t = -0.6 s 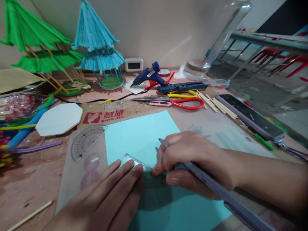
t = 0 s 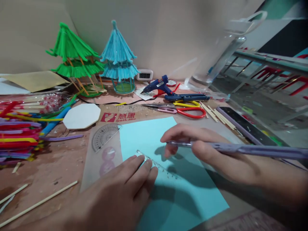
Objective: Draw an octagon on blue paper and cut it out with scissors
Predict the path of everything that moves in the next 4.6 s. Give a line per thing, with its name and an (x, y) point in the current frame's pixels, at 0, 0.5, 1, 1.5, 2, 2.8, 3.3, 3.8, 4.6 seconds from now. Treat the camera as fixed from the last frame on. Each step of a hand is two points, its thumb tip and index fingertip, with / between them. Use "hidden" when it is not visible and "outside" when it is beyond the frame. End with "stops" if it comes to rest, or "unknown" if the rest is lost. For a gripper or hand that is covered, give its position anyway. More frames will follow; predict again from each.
purple pen: (236, 149) (170, 128) (170, 128) (171, 128) (171, 129) (171, 129) (171, 130) (168, 123) (181, 133)
left hand: (148, 196)/(152, 180) (147, 192)/(154, 175) (143, 189)/(153, 175) (142, 187)/(152, 175) (146, 191)/(152, 175) (145, 187)/(152, 173) (151, 198)/(154, 178) (151, 200)/(159, 176) (153, 204)/(155, 184)
right hand: (177, 145)/(163, 147) (135, 140)/(148, 140) (135, 141)/(147, 142) (135, 142)/(147, 142) (134, 142)/(147, 143) (135, 141)/(147, 143) (138, 143)/(151, 144) (142, 144)/(154, 144) (146, 146)/(163, 147)

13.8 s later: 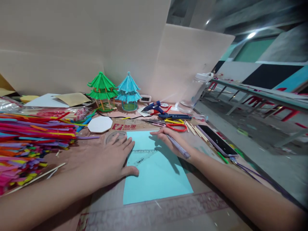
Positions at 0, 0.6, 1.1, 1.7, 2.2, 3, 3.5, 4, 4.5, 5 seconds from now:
purple pen: (175, 144) (178, 174) (178, 167) (175, 162) stops
clear triangle ruler: (141, 155) (147, 158) (154, 152) stops
light blue paper sheet: (151, 159) (160, 165) (159, 160) stops
left hand: (136, 170)/(133, 143) (145, 174)/(150, 168) (157, 171)/(160, 166) (153, 170)/(156, 167) (153, 168)/(156, 167) (152, 169)/(155, 165) stops
right hand: (157, 134)/(158, 138) (158, 172)/(158, 164) (164, 160)/(164, 157) (164, 161)/(163, 157) (166, 162)/(163, 157) (165, 158)/(164, 157) stops

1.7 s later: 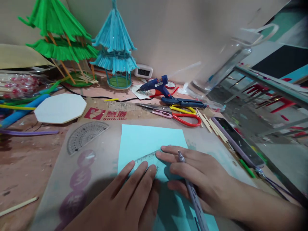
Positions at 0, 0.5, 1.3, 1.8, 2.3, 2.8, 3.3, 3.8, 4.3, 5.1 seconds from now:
left hand: (149, 202)/(154, 190) (150, 198)/(154, 188) (148, 200)/(153, 188) (147, 199)/(153, 189) (148, 202)/(154, 186) (148, 201)/(152, 188) (147, 200)/(152, 188) (148, 201)/(154, 188) (150, 203)/(153, 188) (149, 196)/(154, 186)

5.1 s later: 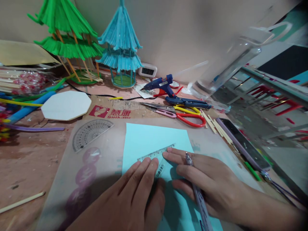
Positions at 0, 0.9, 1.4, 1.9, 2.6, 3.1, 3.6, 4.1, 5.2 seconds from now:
purple pen: (198, 194) (198, 195) (198, 187) (198, 185) (198, 188) (197, 185) (199, 193) (198, 190) (181, 136)
left hand: (154, 195)/(158, 185) (155, 198)/(160, 183) (157, 202)/(159, 185) unknown
right hand: (177, 182)/(175, 178) (176, 183)/(175, 177) (177, 181)/(171, 171) (177, 180)/(170, 169) (177, 179)/(171, 172) (178, 180)/(174, 173) (177, 180)/(171, 173) (177, 179)/(172, 173) (138, 147)/(158, 146)

